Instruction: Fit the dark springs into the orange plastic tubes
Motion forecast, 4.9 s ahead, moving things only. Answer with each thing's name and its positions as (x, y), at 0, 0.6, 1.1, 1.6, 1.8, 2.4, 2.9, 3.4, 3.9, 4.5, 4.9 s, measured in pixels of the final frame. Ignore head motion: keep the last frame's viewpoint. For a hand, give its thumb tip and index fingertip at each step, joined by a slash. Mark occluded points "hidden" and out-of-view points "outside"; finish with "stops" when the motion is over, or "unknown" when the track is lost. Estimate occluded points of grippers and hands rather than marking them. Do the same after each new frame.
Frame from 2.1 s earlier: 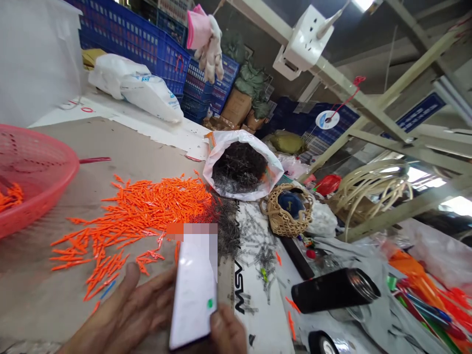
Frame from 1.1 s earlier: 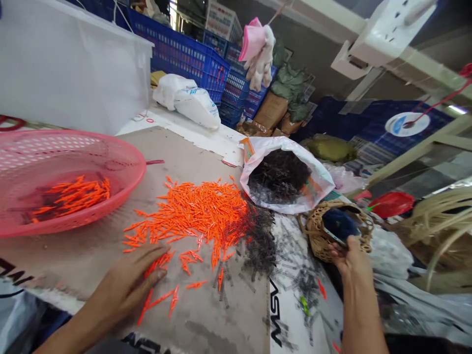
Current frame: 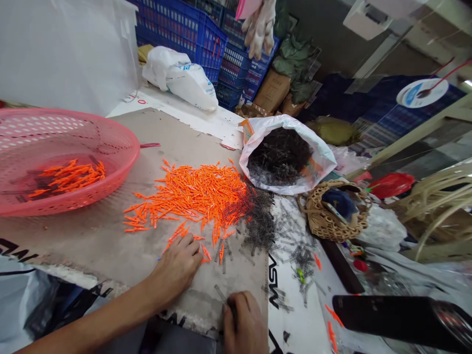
orange plastic tube: (205, 253) (197, 277) (200, 281) (200, 281) (200, 280) (169, 260) (176, 263) (184, 266) (178, 273) stops
orange plastic tube: hidden hidden hidden hidden hidden (189, 275) (192, 278) (182, 291) (190, 281) (195, 273) (196, 275)
small dark spring: (221, 293) (214, 288) (203, 293) (203, 291) (203, 288) hidden hidden hidden hidden hidden hidden
small dark spring: hidden hidden hidden hidden hidden hidden (210, 286) (201, 280) (202, 280) (201, 284) (201, 284)
left hand: (199, 258)/(200, 267) (203, 276)/(196, 280) (201, 284)/(200, 288) (204, 284)/(203, 290) (204, 283)/(202, 291) (186, 261)/(183, 267) (190, 273)/(191, 281) (204, 276)/(197, 280) (197, 281)/(199, 284) (196, 275)/(196, 287) (199, 276)/(198, 288)
right hand: (233, 300)/(230, 301) (219, 293)/(213, 296) (207, 296)/(202, 302) (206, 295)/(198, 301) (205, 292)/(193, 304) (229, 275)/(227, 281) (216, 287)/(211, 285) (205, 288)/(197, 286) (206, 283)/(204, 283) (205, 290)/(198, 294) (205, 291)/(197, 294)

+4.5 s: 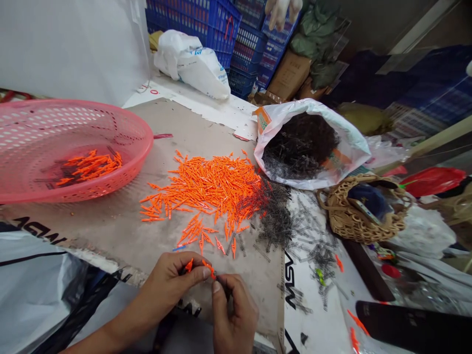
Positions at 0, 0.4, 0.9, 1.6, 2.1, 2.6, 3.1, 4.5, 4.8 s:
orange plastic tube: (190, 265) (190, 266) (192, 261) (189, 260) (189, 260) (186, 264) (185, 267) (187, 256) (183, 252)
orange plastic tube: (209, 267) (210, 270) (209, 272) (206, 270) (205, 278) (202, 272) (203, 272) (191, 254) (185, 250)
small dark spring: (215, 278) (215, 278) (212, 280) (208, 281) (208, 281) (206, 281) (206, 281) hidden hidden
left hand: (210, 269)/(210, 281) (213, 270)/(212, 282) (214, 269)/(210, 284) (211, 266)/(199, 281) (209, 269)/(202, 282) (206, 272)/(200, 285) (207, 273)/(202, 288) (199, 254)/(203, 255) (200, 258)/(204, 257)
right hand: (219, 285)/(212, 288) (219, 285)/(211, 288) (217, 279)/(209, 288) (210, 284)/(204, 287) (212, 280)/(204, 295) (209, 283)/(202, 300) (208, 286)/(203, 297) (236, 246)/(230, 249) (241, 254)/(235, 258)

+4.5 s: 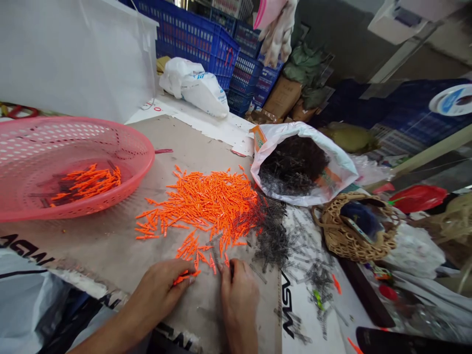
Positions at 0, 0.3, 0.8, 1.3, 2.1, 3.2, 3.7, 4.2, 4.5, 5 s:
orange plastic tube: (181, 278) (177, 274) (175, 272) (179, 277) (177, 281) (181, 284) (147, 260) (159, 277) (166, 285) (171, 280)
orange plastic tube: (186, 276) (180, 272) (178, 273) (181, 277) (180, 283) (185, 285) (157, 260) hidden hidden hidden
orange plastic tube: (195, 274) (196, 279) (198, 283) (201, 294) (198, 295) (198, 302) (170, 280) (173, 280) (175, 280) (178, 280)
orange plastic tube: hidden hidden hidden hidden hidden hidden hidden (167, 283) (166, 293) (195, 295)
small dark spring: hidden hidden hidden (211, 296) (204, 307) (201, 310) hidden hidden hidden hidden
left hand: (194, 276)/(198, 277) (195, 281)/(199, 280) (198, 281)/(197, 284) (201, 288)/(199, 292) (200, 290)/(195, 302) (200, 293)/(193, 313) (174, 263)/(166, 280) unknown
right hand: (232, 267)/(227, 270) (237, 275)/(231, 280) (229, 269)/(223, 276) (218, 301)/(211, 301) (208, 310)/(202, 315) (208, 304)/(195, 316) (261, 273)/(256, 272) (258, 274)/(251, 270) (225, 301)/(213, 286) (206, 300)/(197, 292)

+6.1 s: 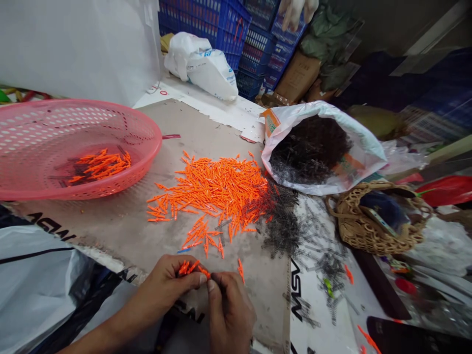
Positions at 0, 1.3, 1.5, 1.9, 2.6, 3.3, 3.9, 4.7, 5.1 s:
orange plastic tube: (184, 267) (181, 244) (205, 262) (221, 280) (199, 254) (198, 258) (198, 257) (175, 238) (189, 233)
orange plastic tube: (204, 271) (186, 246) hidden hidden hidden hidden hidden hidden hidden
orange plastic tube: (240, 269) (240, 269) (240, 269) (225, 284) (217, 269) (216, 263) (216, 263) (177, 248) (187, 252)
small dark spring: hidden hidden hidden (250, 281) (220, 278) (219, 274) (219, 274) hidden hidden
left hand: (208, 275)/(205, 287) (203, 247)/(198, 258) (210, 263)/(216, 270) (215, 268)/(225, 277) (220, 265)/(215, 276) (220, 265)/(211, 275) (219, 265)/(212, 277) (192, 239)/(188, 248) (198, 236)/(204, 238)
right hand: (216, 284)/(207, 285) (227, 235)/(223, 241) (232, 239)/(228, 247) (255, 283)/(251, 285) (224, 281)/(217, 288) (222, 280)/(218, 283) (221, 279)/(216, 284) (233, 233)/(225, 234) (229, 225)/(222, 228)

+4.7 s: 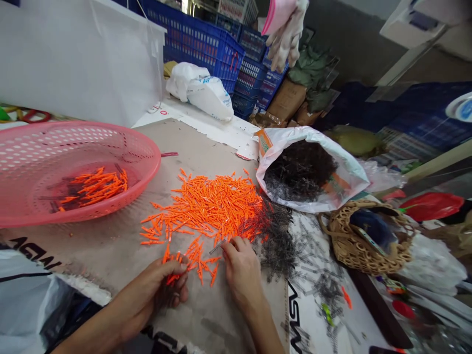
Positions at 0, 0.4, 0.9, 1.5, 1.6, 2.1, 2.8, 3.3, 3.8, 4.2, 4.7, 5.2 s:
orange plastic tube: (171, 264) (186, 258) hidden hidden hidden hidden hidden hidden hidden hidden hidden hidden
orange plastic tube: (174, 276) (185, 281) hidden hidden hidden hidden hidden hidden hidden hidden hidden hidden
orange plastic tube: hidden hidden hidden (218, 271) (219, 274) (213, 297) (214, 296) (215, 296) (201, 294) (207, 242) (205, 264) (199, 285)
orange plastic tube: hidden hidden hidden hidden hidden hidden hidden hidden hidden hidden (216, 271) (211, 301)
small dark spring: hidden hidden hidden (224, 296) (224, 297) (217, 308) (218, 307) (218, 306) hidden hidden hidden hidden
left hand: (189, 265)/(184, 275) (195, 262)/(201, 262) (100, 175)/(91, 152) (216, 276)/(216, 284) (216, 277)/(216, 288) (220, 296)/(213, 305) (217, 300)/(214, 316) (218, 301)/(213, 317) (207, 287)/(204, 297) (216, 248)/(211, 256) (218, 273)/(214, 280) (220, 298)/(214, 303)
right hand: (230, 255)/(222, 256) (226, 246)/(219, 250) (235, 257)/(231, 254) (231, 301)/(223, 299) (232, 301)/(223, 303) (220, 312)/(215, 316) (219, 313)/(213, 319) (222, 314)/(214, 319) (234, 301)/(228, 295) (266, 272)/(257, 264) (265, 283)/(265, 267) (251, 272)/(252, 262)

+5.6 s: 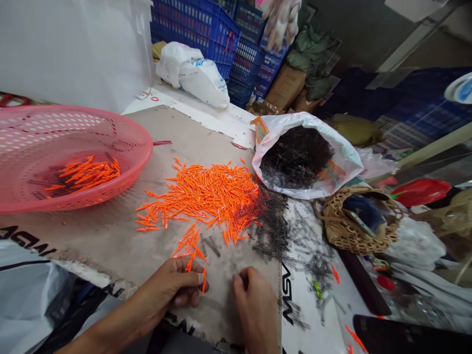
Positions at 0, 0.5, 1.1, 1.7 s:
orange plastic tube: (204, 280) (204, 274) (208, 274) (210, 272)
small dark spring: hidden (224, 275) (212, 284) (213, 281)
right hand: (239, 273)/(236, 284) (230, 279)/(222, 281) (217, 286)/(211, 292) (216, 286)/(209, 291)

